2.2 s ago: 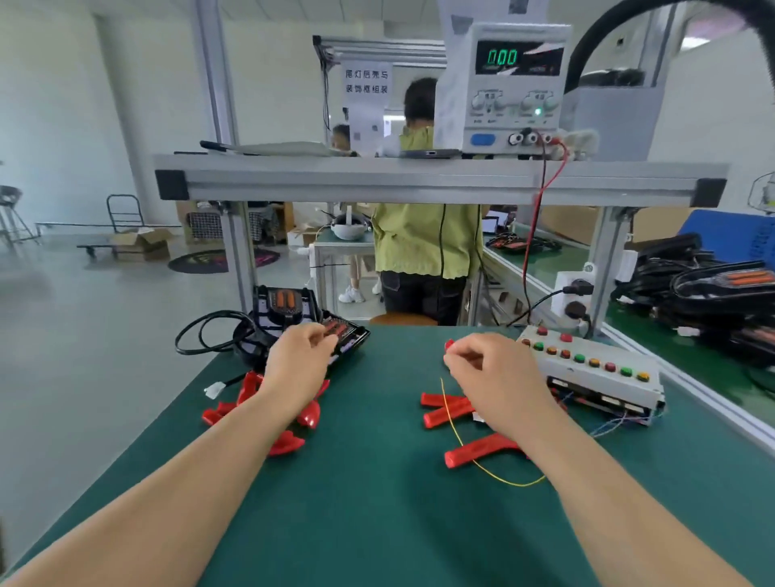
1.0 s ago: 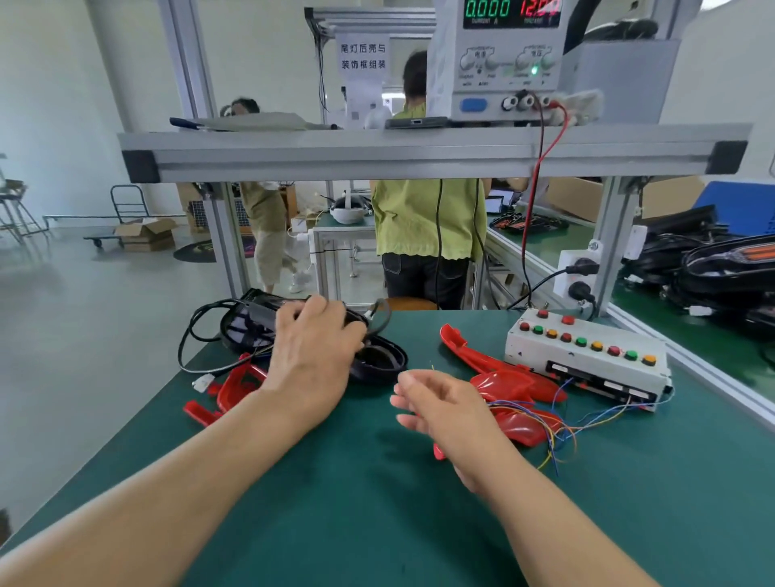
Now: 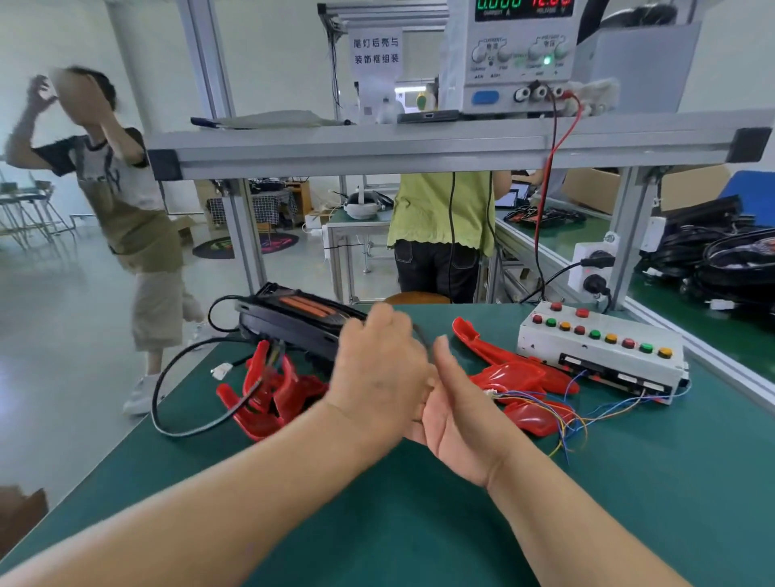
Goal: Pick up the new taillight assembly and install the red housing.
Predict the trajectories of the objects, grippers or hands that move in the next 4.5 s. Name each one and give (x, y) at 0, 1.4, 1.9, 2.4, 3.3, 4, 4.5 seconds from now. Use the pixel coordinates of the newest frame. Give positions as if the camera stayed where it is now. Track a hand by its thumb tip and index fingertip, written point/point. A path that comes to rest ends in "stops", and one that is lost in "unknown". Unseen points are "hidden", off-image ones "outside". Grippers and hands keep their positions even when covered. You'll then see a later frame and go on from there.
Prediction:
black taillight assembly with cable: (312, 327) hidden (431, 405) (408, 398) (391, 403) (413, 417) (414, 415)
black taillight assembly with cable: hidden hidden (365, 293) (372, 288) (406, 325) stops

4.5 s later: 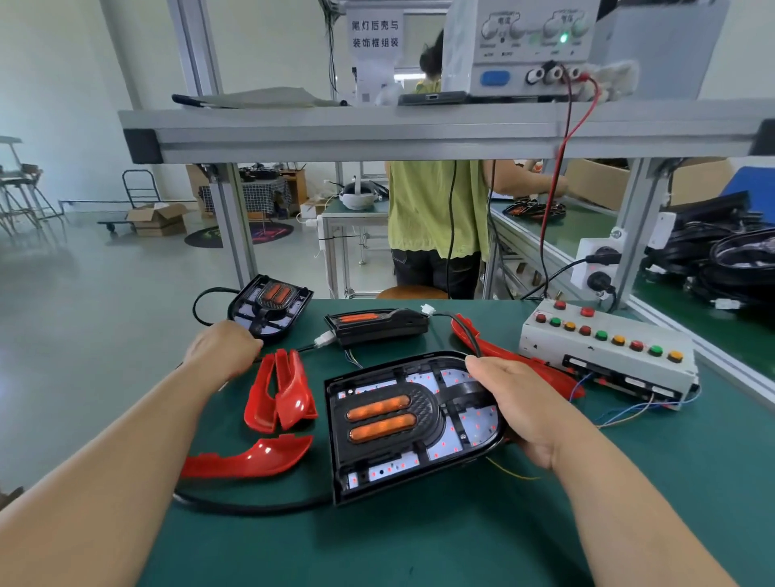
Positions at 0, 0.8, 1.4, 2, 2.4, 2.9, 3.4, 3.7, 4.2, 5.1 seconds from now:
black taillight assembly with cable: (412, 421) (440, 416) (470, 448) (460, 444) (451, 443) (468, 445) (462, 428) (445, 420) stops
red plastic housing piece: hidden hidden hidden (498, 377) (491, 309) (501, 401) (455, 419) (475, 433) (471, 432) (465, 435)
left hand: (251, 342)/(248, 354) (235, 355)/(247, 353) (403, 355)/(406, 353) (525, 388)/(492, 368) (509, 286)/(501, 295) (502, 413)/(504, 375) (454, 440)/(477, 402) (467, 437)/(498, 402) (455, 445)/(488, 413) (467, 458)/(495, 427)
right hand: (460, 361)/(452, 393) (493, 358)/(469, 382) (527, 392)/(500, 407) (519, 409)/(483, 424) (512, 391)/(479, 414) (511, 386)/(479, 403) (507, 388)/(477, 401) (503, 393)/(471, 397) (507, 391)/(477, 397) (472, 439)/(475, 384)

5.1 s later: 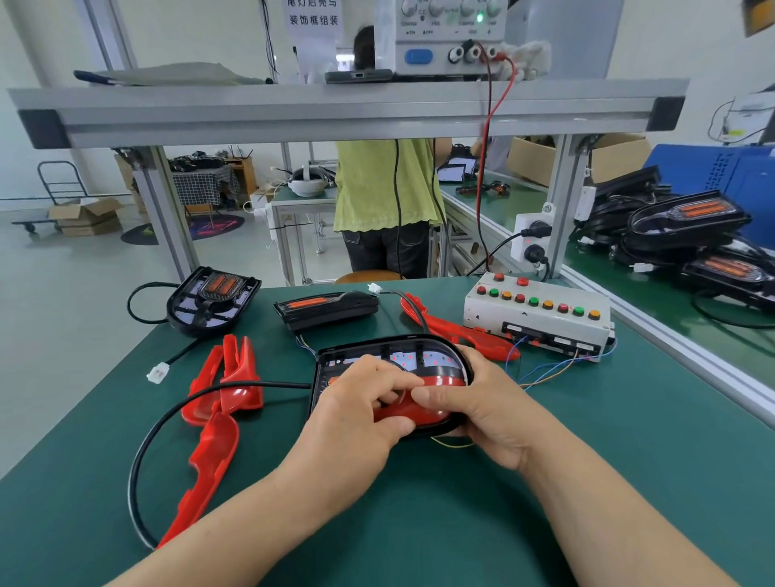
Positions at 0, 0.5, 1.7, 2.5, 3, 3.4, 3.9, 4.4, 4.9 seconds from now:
black taillight assembly with cable: (390, 385) (404, 362) (396, 360) (401, 357) (400, 367) (402, 368) (397, 384) (392, 396) (389, 399)
red plastic housing piece: (414, 404) (407, 381) (400, 385) (401, 384) (403, 391) (410, 391) (405, 411) (403, 416) (401, 420)
red plastic housing piece: (206, 472) (206, 472) (206, 472) (206, 472) (187, 511) (210, 422) (383, 322) (410, 342) (413, 346)
left hand: (409, 421)/(432, 389) (335, 359)/(342, 391) (328, 374)/(355, 394) (246, 338)/(248, 358) (266, 486)/(225, 460) (241, 419)/(245, 400) (386, 338)/(394, 274) (394, 343)/(406, 306) (392, 345)/(405, 323)
right hand: (412, 403)/(417, 354) (437, 374)/(433, 336) (426, 395)/(427, 332) (440, 385)/(431, 333) (439, 370)/(429, 336) (454, 344)/(436, 331) (451, 344)/(429, 327) (452, 335)/(422, 335) (454, 337)/(423, 334)

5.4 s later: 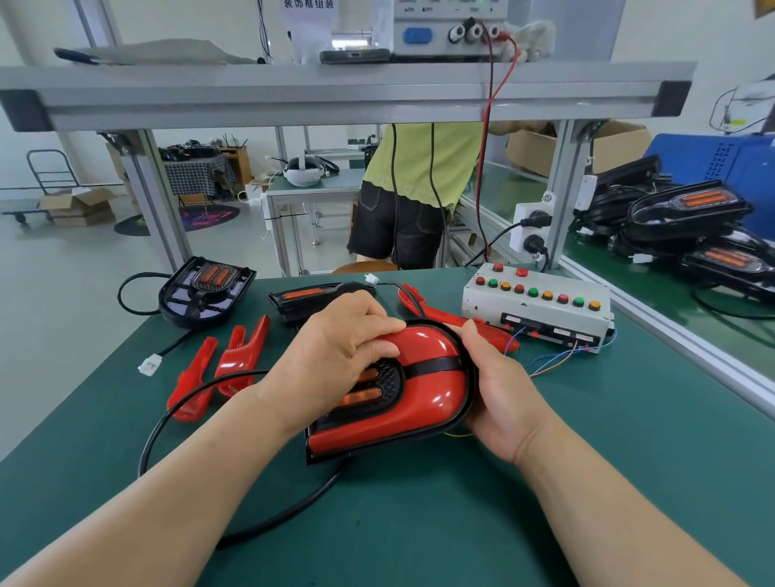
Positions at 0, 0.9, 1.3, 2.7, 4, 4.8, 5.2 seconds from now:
black taillight assembly with cable: (390, 392) (399, 385) (396, 385) (389, 389) (402, 439) (438, 382) (419, 414)
red plastic housing piece: (402, 414) (404, 416) (401, 416) (395, 421) (406, 472) (433, 406) (414, 445)
red plastic housing piece: (414, 343) (400, 343) (398, 343) (394, 348) (423, 398) (447, 349) (424, 374)
left hand: (392, 341)/(405, 318) (346, 327)/(372, 353) (349, 332)/(372, 349) (356, 328)/(368, 346) (381, 371)/(375, 391) (355, 386)/(346, 390) (340, 356)/(340, 363)
right hand: (461, 319)/(419, 326) (430, 350)/(425, 338) (429, 351)/(425, 338) (424, 351)/(416, 350) (441, 344)/(429, 361) (457, 335)/(443, 361) (427, 353)/(429, 376)

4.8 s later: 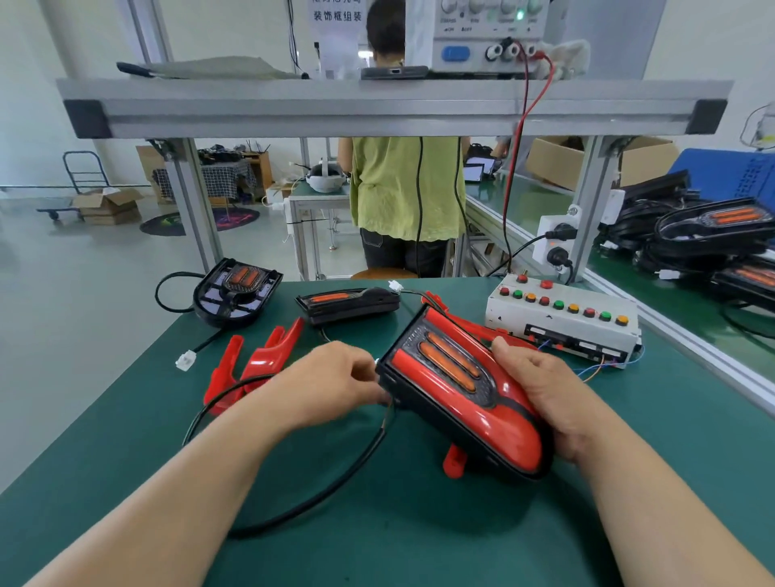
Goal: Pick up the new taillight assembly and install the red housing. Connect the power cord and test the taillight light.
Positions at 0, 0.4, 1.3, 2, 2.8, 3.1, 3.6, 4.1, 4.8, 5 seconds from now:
black taillight assembly with cable: (466, 390) (447, 420) (454, 419) stops
red plastic housing piece: (460, 413) (441, 451) (453, 441) stops
red plastic housing piece: (478, 357) (456, 380) (475, 378) stops
white test connector with colored wires: hidden hidden (473, 371) (441, 336) (443, 331) (438, 336) (429, 341) (436, 333) (431, 339) (430, 330)
left hand: (383, 389)/(374, 393) (366, 360)/(365, 366) (357, 330)/(372, 330) (388, 329)/(398, 315) (419, 327)/(407, 342) (413, 327)/(405, 355) (413, 329)/(395, 359) (415, 338)/(424, 327) (416, 341)/(419, 342) (412, 333)/(416, 335)
right hand: (486, 344)/(469, 369) (456, 361)/(456, 383) (470, 376)/(475, 375) (448, 343)/(438, 326) (453, 342)/(441, 324) (447, 346)/(435, 329) (436, 350)/(426, 331) (443, 337)/(442, 333) (514, 294)/(507, 293) (520, 306)/(524, 305)

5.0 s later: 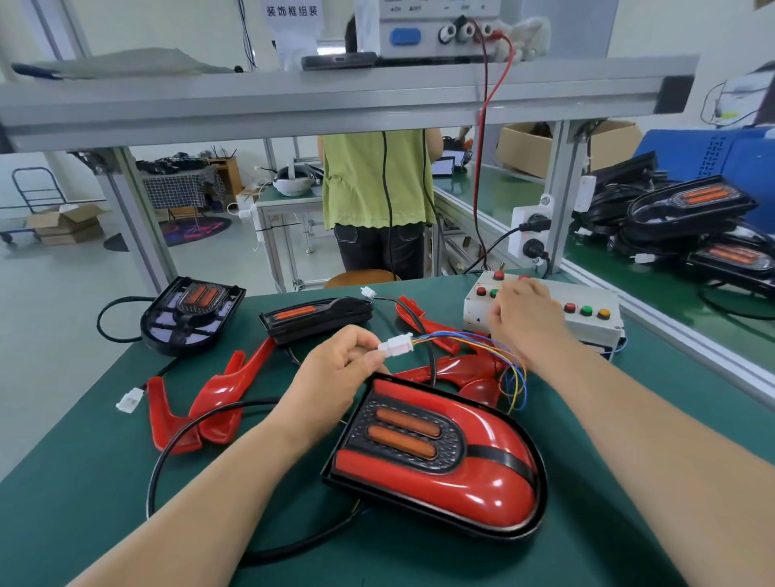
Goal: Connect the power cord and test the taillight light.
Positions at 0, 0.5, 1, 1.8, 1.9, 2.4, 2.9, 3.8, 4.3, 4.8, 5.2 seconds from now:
right hand: (498, 306)/(502, 305) (463, 320)/(482, 312) (461, 323)/(480, 329) (480, 316)/(493, 280) (469, 316)/(481, 282) (460, 313)/(477, 285) (492, 315)/(517, 281) (487, 331)/(507, 287) (486, 330)/(507, 285) (487, 331)/(508, 286) (433, 289)/(440, 323)

